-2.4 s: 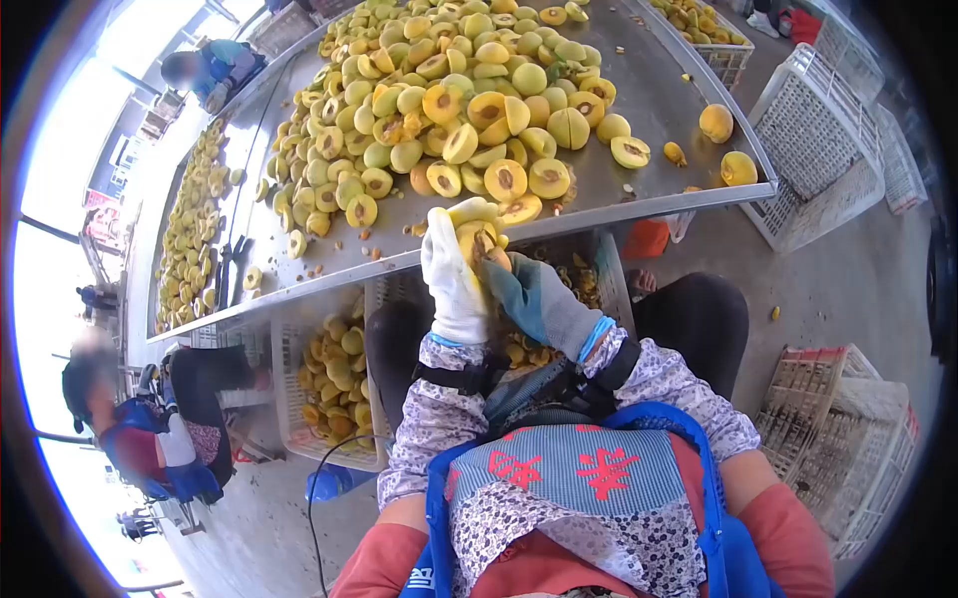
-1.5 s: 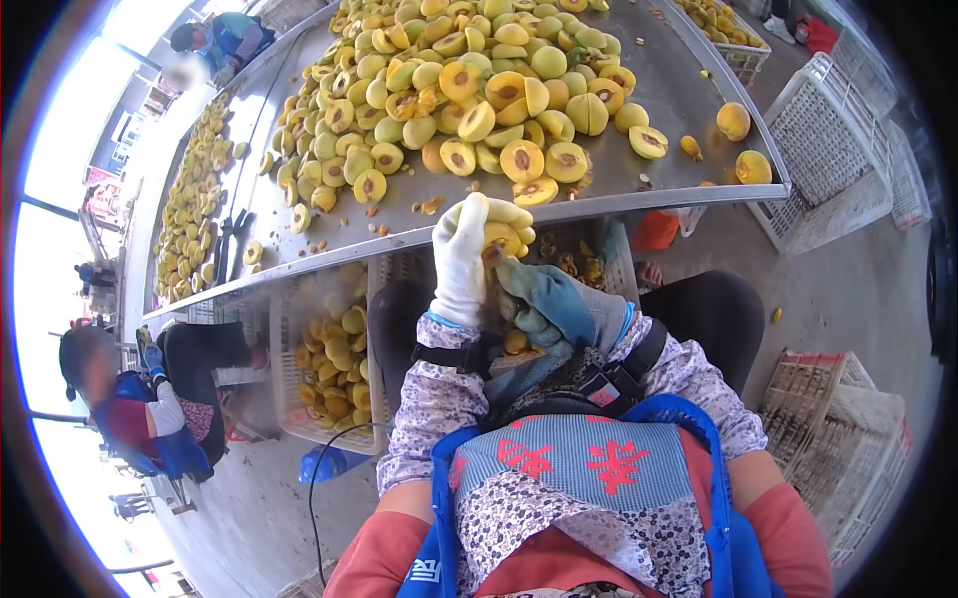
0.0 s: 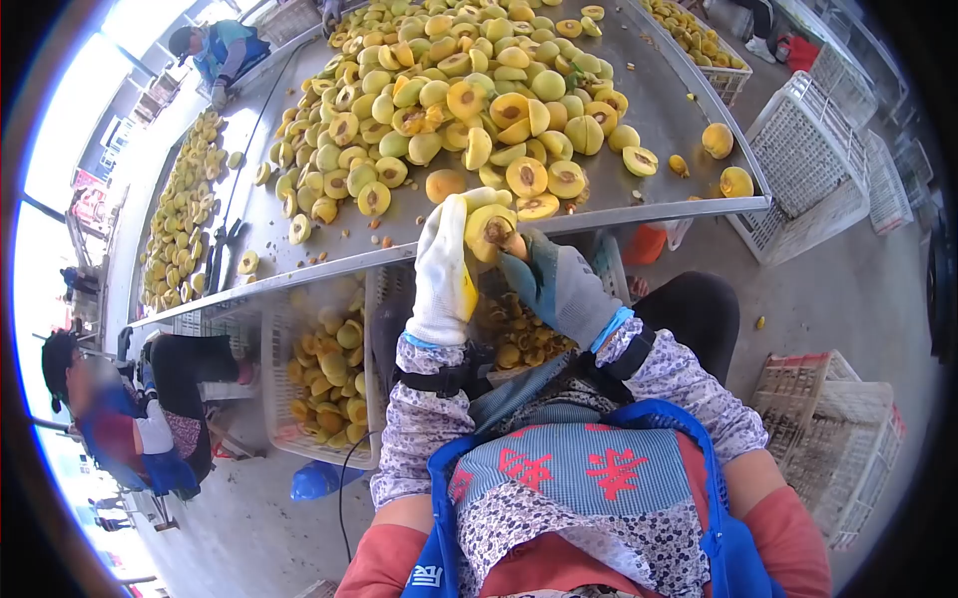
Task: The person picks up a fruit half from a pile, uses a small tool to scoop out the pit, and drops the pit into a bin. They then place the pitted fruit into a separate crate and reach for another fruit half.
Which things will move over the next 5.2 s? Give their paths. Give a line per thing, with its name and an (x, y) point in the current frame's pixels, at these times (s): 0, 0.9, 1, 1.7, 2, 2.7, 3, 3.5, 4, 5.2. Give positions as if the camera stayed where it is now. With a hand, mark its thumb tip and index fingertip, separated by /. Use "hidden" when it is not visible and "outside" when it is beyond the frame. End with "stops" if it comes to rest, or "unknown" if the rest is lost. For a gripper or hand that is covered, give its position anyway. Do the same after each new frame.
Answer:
small wooden-handled pitting tool: (513, 244) (507, 286) (509, 287) (514, 284) (511, 284) (518, 284) (522, 290) (522, 284) (520, 284) (512, 283)
yellow peach half: (489, 232) (498, 267) (502, 267) (506, 265) (503, 267) (509, 267) (516, 274) (514, 266) (518, 260) (510, 268)
left hand: (485, 217)/(483, 195) (477, 231)/(505, 244) (478, 233)/(509, 242) (487, 239)/(513, 239) (493, 231)/(515, 245) (486, 232)/(519, 234) (499, 242)/(527, 248) (491, 240)/(514, 227) (493, 239)/(514, 226) (491, 220)/(524, 240)
right hand: (505, 261)/(517, 248) (487, 307)/(485, 298) (491, 299)/(489, 292) (496, 298)/(501, 292) (498, 304)/(509, 293) (508, 294)/(511, 293) (510, 298)/(515, 295) (508, 296)/(512, 293) (508, 284)/(495, 296) (516, 286)/(523, 332)

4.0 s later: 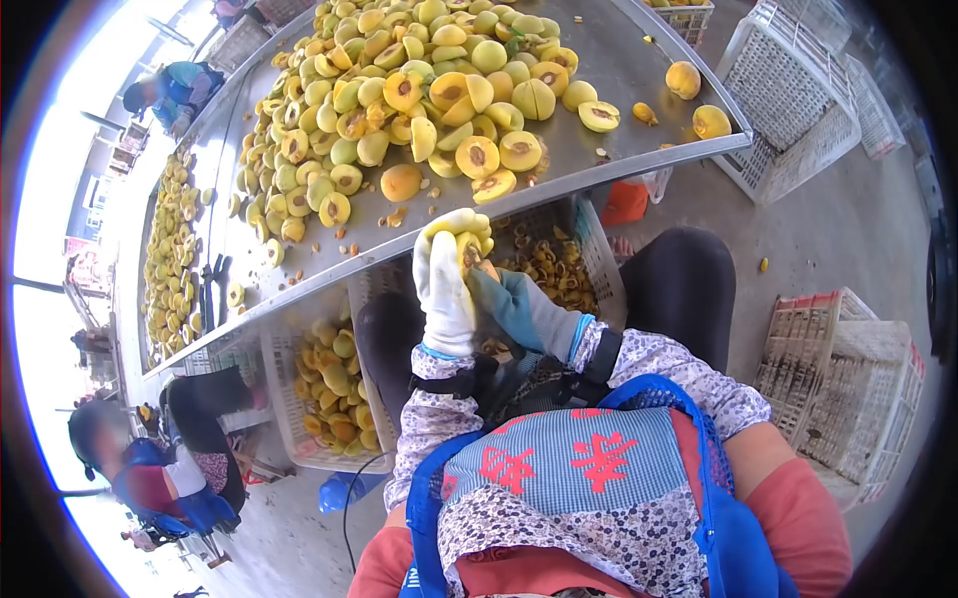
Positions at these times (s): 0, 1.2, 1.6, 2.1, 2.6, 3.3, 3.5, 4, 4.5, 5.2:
small wooden-handled pitting tool: (486, 271) (469, 275) (493, 294) (492, 260) (481, 230) (481, 239) (482, 244) (473, 249) (475, 263) (482, 286)
yellow peach half: (469, 251) (467, 256) (419, 261) hidden hidden hidden hidden hidden hidden hidden
orange-yellow peach half: (400, 182) (400, 182) (400, 182) (400, 182) (408, 192) (457, 224) (458, 228) (449, 232) (457, 240) (488, 260)
left hand: (440, 234)/(463, 215) (433, 215)/(473, 228) (372, 233)/(396, 232) (353, 211)/(333, 198) (378, 165)/(403, 160) (424, 212)/(443, 202) (427, 217)/(447, 206) (429, 218)/(447, 196) (414, 212)/(454, 201) (473, 218)/(501, 241)
right hand: (471, 275)/(465, 287) (474, 277)/(490, 324) (481, 312)/(491, 298) (486, 276)/(500, 268) (474, 246)/(479, 233) (466, 254)/(457, 251) (469, 261)/(460, 260) (462, 266)/(462, 252) (464, 275)/(457, 287) (473, 294)/(493, 332)

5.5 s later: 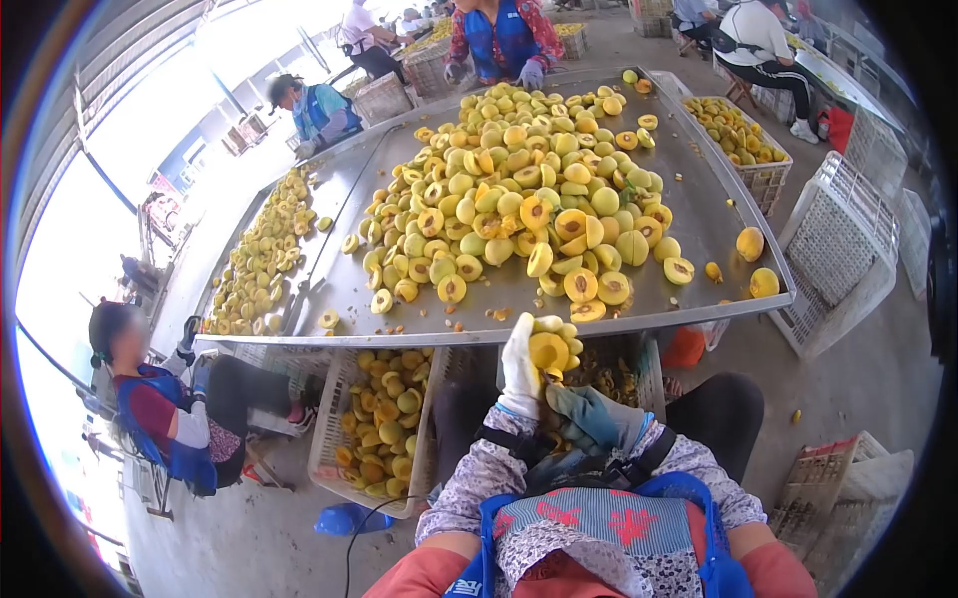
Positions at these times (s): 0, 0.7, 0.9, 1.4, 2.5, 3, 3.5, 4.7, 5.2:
small wooden-handled pitting tool: (552, 384) (580, 362) (592, 343) (584, 340) (571, 360) (569, 364) (577, 365) (576, 381) (591, 360)
yellow peach half: (539, 259) (543, 255) (533, 270) (573, 326) (567, 338) (563, 347) (578, 338) hidden hidden
left hand: (522, 314)/(556, 323) (560, 258)/(537, 233) (529, 259)/(532, 246) (563, 314)/(579, 299) (555, 312)/(567, 312) (547, 304)/(576, 322) (566, 318)/(575, 306) (382, 329)/(389, 331) (570, 290)/(550, 278)
right hand: (555, 388)/(543, 417) (573, 375)/(585, 368) (585, 354)/(591, 351) (579, 352)/(585, 341) (560, 365)/(553, 378) (563, 374)/(574, 369) (570, 367)/(553, 382) (570, 390)/(583, 390) (584, 370)/(594, 367)

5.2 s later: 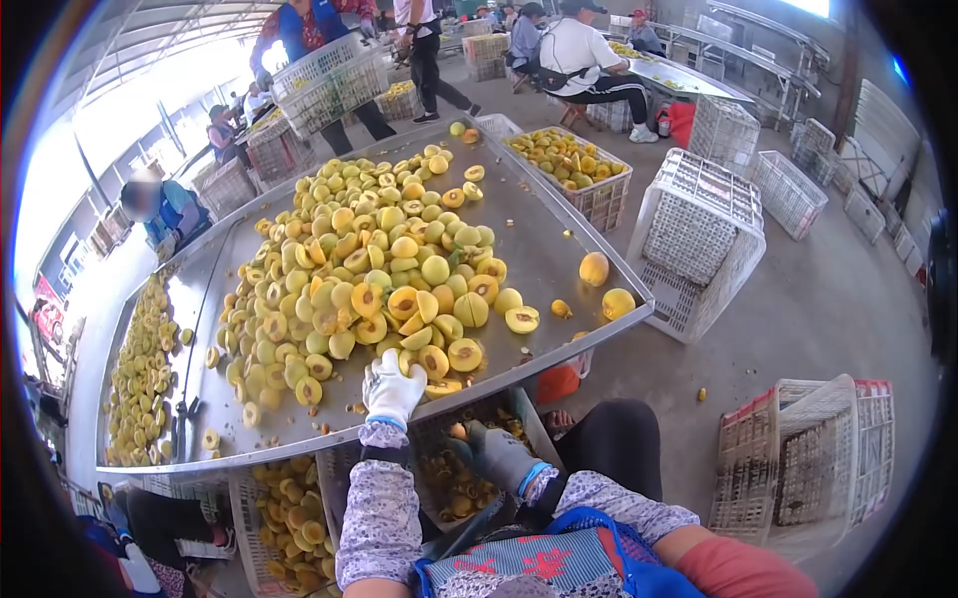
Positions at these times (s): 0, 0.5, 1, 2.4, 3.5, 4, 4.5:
small wooden-handled pitting tool: (457, 431) (444, 418) (436, 426) (433, 468) (429, 422) (433, 431) (432, 445)
yellow-green peach half: (407, 363) (420, 411) (420, 418) (372, 439) hidden hidden hidden
yellow peach half: (308, 392) (308, 392) (308, 392) (308, 392) (403, 410) (417, 423) (422, 432)
left hand: (418, 368)/(397, 360) (401, 393)/(413, 387) (396, 399)/(416, 386) (341, 404)/(358, 411) (394, 398)/(399, 385) (408, 407)/(418, 395) (398, 408)/(421, 408)
right hand: (453, 443)/(463, 436) (436, 433)/(436, 419) (430, 438)/(433, 432) (431, 479)/(444, 491) (425, 434)/(425, 426) (427, 440)/(437, 432) (423, 450)/(435, 452)

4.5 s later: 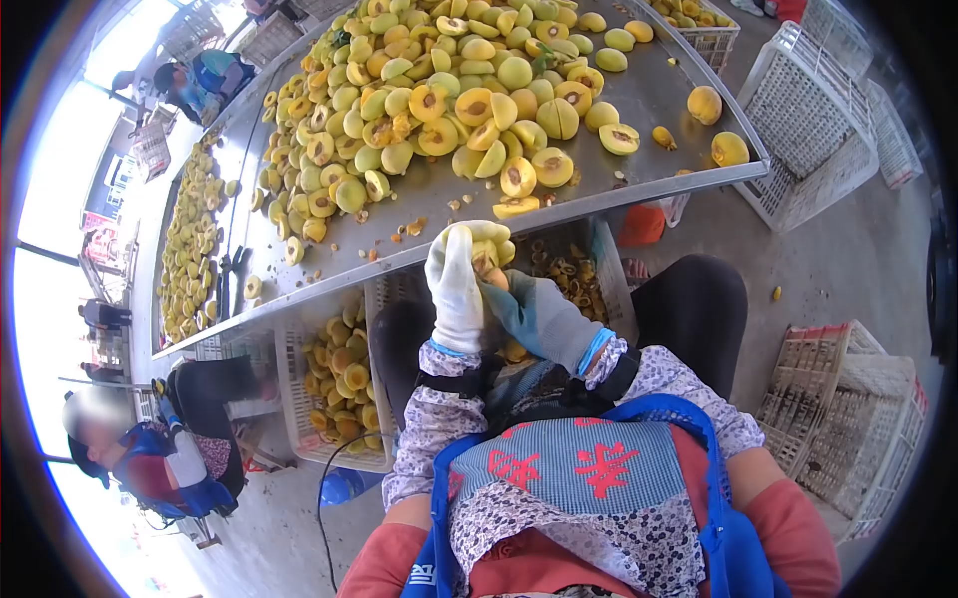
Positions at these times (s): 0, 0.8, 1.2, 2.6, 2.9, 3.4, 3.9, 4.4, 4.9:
small wooden-handled pitting tool: (495, 278) (497, 297) (491, 295) (472, 257) (484, 261) (493, 270) (491, 274) (499, 278) (499, 278)
yellow peach half: (485, 260) (507, 277) (499, 282) hidden hidden hidden hidden hidden hidden
yellow-green peach half: (350, 193) (350, 193) (350, 193) (388, 225) (454, 247) (474, 247) (472, 252) (485, 265) (486, 263)
left hand: (456, 227)/(486, 229) (501, 244)/(522, 269) (487, 245)/(516, 266) (373, 206)/(391, 188) (469, 229)/(464, 210) (465, 233)/(478, 216) (456, 229)/(479, 227) (473, 221)/(504, 245) (459, 227)/(506, 241)
right hand: (483, 284)/(497, 288) (493, 292)/(513, 335) (499, 301)/(517, 348) (468, 275)/(475, 261) (473, 277)/(481, 265) (481, 274)/(476, 283) (478, 290)/(497, 277) (515, 304)/(512, 280) (494, 292)/(499, 276)

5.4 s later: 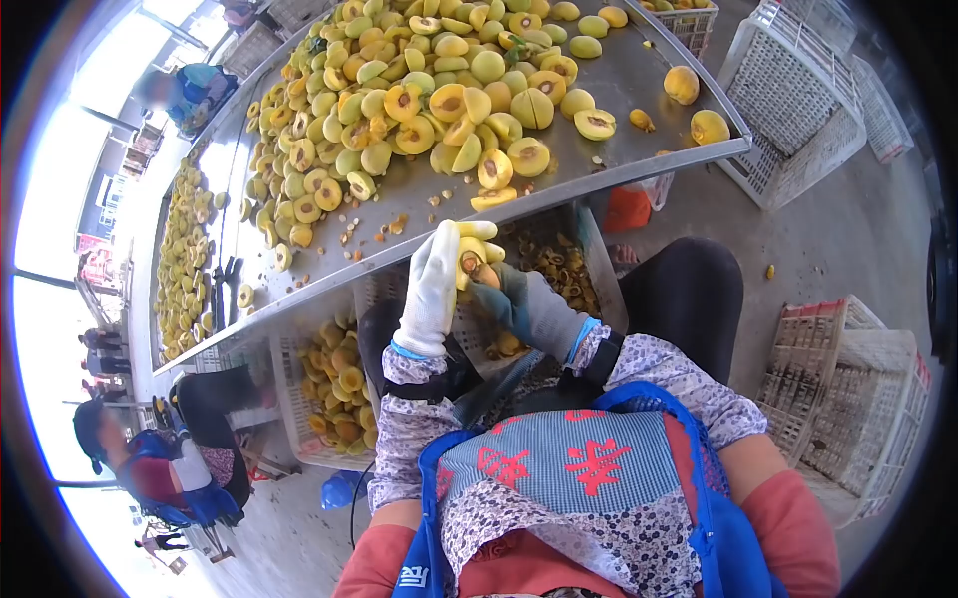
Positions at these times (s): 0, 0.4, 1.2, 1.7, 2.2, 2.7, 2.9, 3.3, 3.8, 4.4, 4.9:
small wooden-handled pitting tool: (486, 275) (489, 268) (475, 288) (468, 295) (463, 290) (502, 278) (494, 277) (482, 274) (458, 254) (477, 252) (470, 269)
yellow-green peach half: (472, 259) (470, 256) (473, 265) (475, 270) (465, 270) (277, 318) hidden hidden hidden hidden hidden
yellow-green peach half: (361, 185) (361, 185) (361, 185) (361, 185) (361, 185) (361, 185) (361, 185) (385, 202) (430, 233) (450, 241) (450, 248)
left hand: (444, 226)/(489, 232) (444, 225)/(483, 227) (467, 231)/(493, 254) (462, 235)/(491, 256) (429, 232)/(465, 235) (288, 306)/(284, 304) (297, 251)/(284, 245) (377, 183)/(368, 172) (412, 226)/(430, 210) (410, 226)/(462, 205) (417, 225)/(440, 203)
right hand: (476, 285)/(478, 277) (478, 281)/(485, 280) (471, 297)/(495, 330) (481, 284)/(491, 333) (464, 297)/(484, 344) (497, 295)/(511, 289) (490, 290)/(507, 277) (477, 289)/(484, 277) (456, 269)/(459, 262) (466, 270)/(475, 266) (461, 275)/(467, 288)

